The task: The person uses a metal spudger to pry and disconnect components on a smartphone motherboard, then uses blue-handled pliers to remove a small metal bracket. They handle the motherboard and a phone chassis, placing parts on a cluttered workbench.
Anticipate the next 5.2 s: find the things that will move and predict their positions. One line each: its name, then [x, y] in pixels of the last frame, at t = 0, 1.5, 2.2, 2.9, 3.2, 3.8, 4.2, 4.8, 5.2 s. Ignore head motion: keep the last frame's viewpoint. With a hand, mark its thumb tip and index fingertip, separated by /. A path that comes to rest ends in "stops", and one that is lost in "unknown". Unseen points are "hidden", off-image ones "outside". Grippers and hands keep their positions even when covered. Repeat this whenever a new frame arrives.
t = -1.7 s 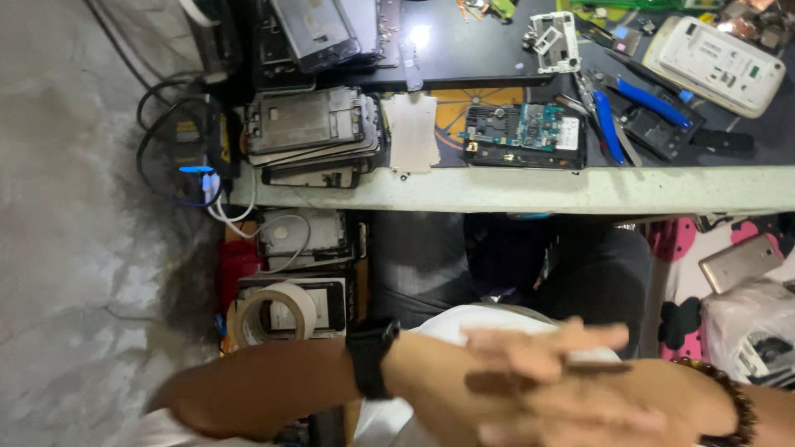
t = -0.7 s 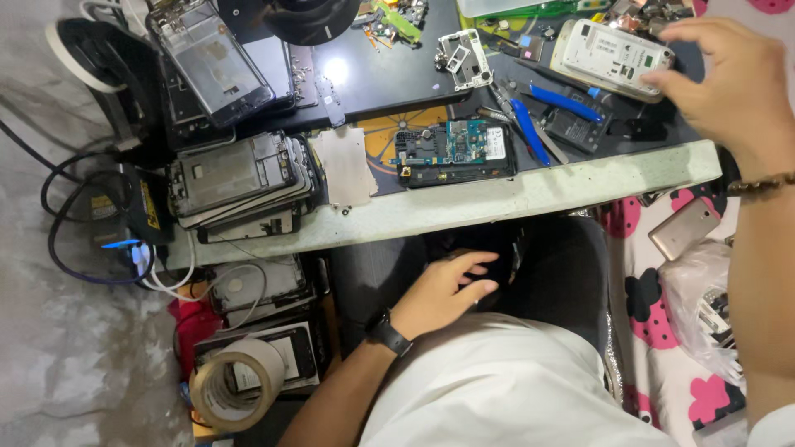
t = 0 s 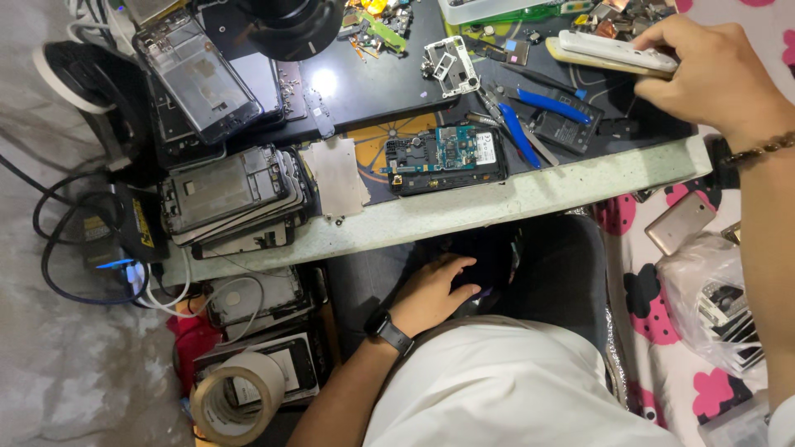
white phone with yellowed case: [611, 53] [570, 268] [705, 197] [715, 207] [684, 218] stops
left hand: [476, 289]/[471, 261] [565, 320]/[565, 261] [485, 303]/[468, 259] [486, 303]/[471, 259] [486, 301]/[470, 258] [480, 310]/[471, 268] [479, 306]/[469, 269] [473, 300]/[461, 266] [465, 301]/[455, 270]
right hand: [641, 83]/[644, 46] [560, 311]/[590, 261] [682, 199]/[717, 211] [683, 198]/[719, 213] [626, 236]/[655, 225] [578, 357]/[581, 359] [570, 366]/[568, 363] [580, 367]/[574, 357] [594, 325]/[599, 308]

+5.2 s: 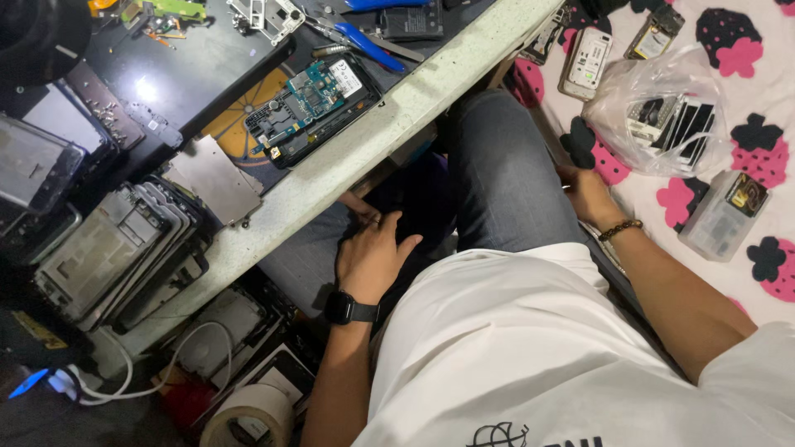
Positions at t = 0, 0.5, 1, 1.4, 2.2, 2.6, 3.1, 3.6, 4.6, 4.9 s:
black phone with teal motherboard: [311, 108] [311, 108] [311, 108] [311, 108] [311, 108] [311, 108] [301, 117] [303, 125] outside outside
left hand: [418, 236]/[395, 212] [414, 235]/[391, 213] [414, 237]/[392, 216] [410, 245]/[392, 225] [247, 198]/[235, 194] [254, 199]/[245, 197] [255, 201]/[247, 198] [256, 198]/[250, 194] [253, 194]/[242, 188] [252, 193]/[242, 190]
right hand: [554, 194]/[551, 177] [561, 171]/[557, 157] [558, 159]/[554, 140] [561, 92]/[556, 99] [289, 156]/[264, 71] [296, 167]/[267, 72] [329, 150]/[262, 88] [327, 147]/[270, 91] outside outside

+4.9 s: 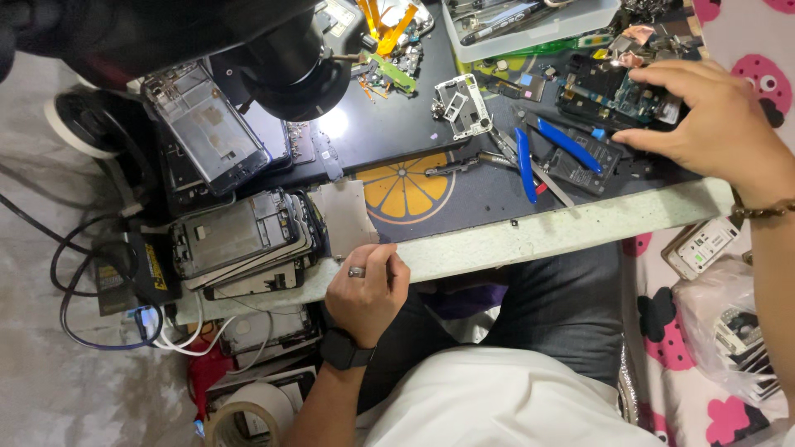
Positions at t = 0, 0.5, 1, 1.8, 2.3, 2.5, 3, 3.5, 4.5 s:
black phone with teal motherboard: [617, 96] [610, 96] [612, 96] [579, 109] stops
left hand: [391, 251]/[389, 249] [391, 253]/[390, 249] [390, 256]/[389, 253] [392, 289]/[386, 280] [389, 384]/[375, 362] [389, 388]/[377, 371] [399, 391]/[387, 373] [384, 381]/[370, 365] [416, 374]/[411, 359]
right hand: [622, 140]/[636, 75] [620, 141]/[634, 74] [622, 131]/[645, 80] [441, 352]/[439, 347] [340, 415]/[305, 401] [340, 372]/[312, 356] [348, 324]/[330, 318] [290, 257]/[289, 245] [283, 231]/[267, 228]

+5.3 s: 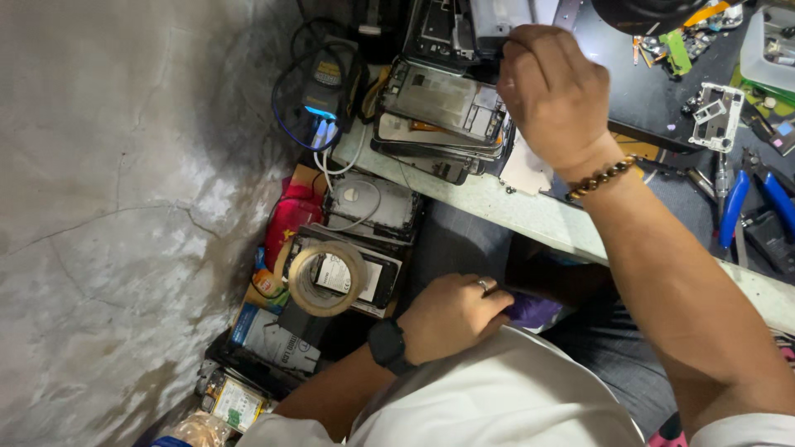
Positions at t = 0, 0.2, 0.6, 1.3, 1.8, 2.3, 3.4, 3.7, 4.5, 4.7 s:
blue-edged phone chassis: [503, 20] [508, 20] [518, 19] [601, 183] [647, 220] [634, 224] [629, 243] [629, 245] [617, 249] [617, 249]
blue-handled pliers: [754, 196] [754, 196] [754, 196] [754, 196] [754, 196] [754, 196] outside outside outside outside
silver metal spudger: [730, 209] [730, 209] [730, 209] [730, 209] [730, 209] [730, 209] [730, 209] [730, 209] [747, 211] [751, 211]
left hand: [502, 320]/[502, 304] [509, 304]/[511, 286] [517, 249]/[515, 229] [564, 209]/[581, 191] [614, 229]/[629, 211] [617, 226]/[631, 192] [620, 207]/[634, 161] [620, 210]/[637, 162] [614, 214]/[632, 167] [615, 215]/[632, 168]
right hand: [515, 64]/[511, 56] [533, 47]/[527, 52] [525, 66]/[528, 73] [591, 264]/[605, 276] [671, 233]/[692, 214] [654, 237]/[669, 217] [767, 244]/[786, 241] [778, 250]/[788, 246] [710, 212]/[727, 213] [706, 213]/[721, 209]

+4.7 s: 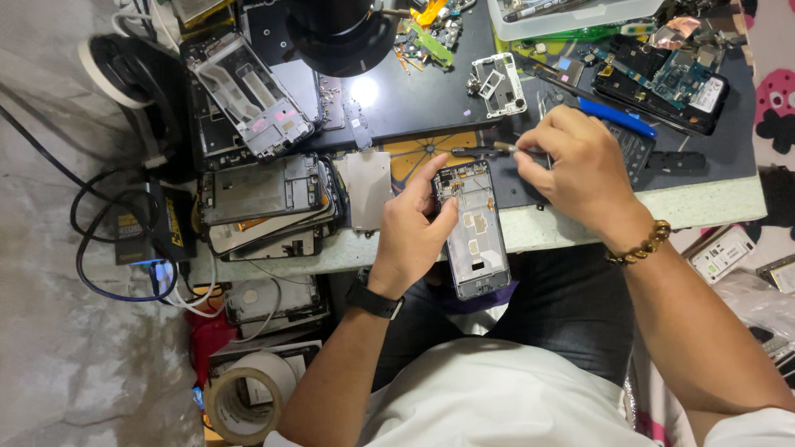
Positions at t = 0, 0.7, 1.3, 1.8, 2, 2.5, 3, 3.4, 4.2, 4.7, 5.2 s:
blue-edged phone chassis: [472, 230] [474, 230] [475, 226] [477, 229] [476, 232] [473, 240] [471, 246] [456, 251] [463, 249] [446, 202] [439, 196]
silver metal spudger: [547, 139] [592, 141] [587, 188] [571, 195] [565, 201] [560, 207] [555, 215] [527, 259] [576, 207] [579, 217] [577, 223]
left hand: [454, 202]/[444, 156] [455, 203]/[444, 159] [457, 202]/[449, 158] [463, 205]/[459, 162] [463, 207]/[458, 159] [462, 209]/[456, 161] [459, 210]/[457, 164] [467, 203]/[459, 167] [469, 199]/[457, 170] [436, 159]/[410, 136] [427, 157]/[399, 136]
right hand: [519, 158]/[526, 150] [604, 132]/[618, 131] [556, 186]/[560, 179] [523, 191]/[530, 180] [519, 196]/[525, 188] [515, 200]/[517, 191] [509, 205]/[514, 196] [497, 226]/[494, 217] [527, 196]/[531, 194] [534, 205]/[542, 203] [536, 211]/[541, 208]

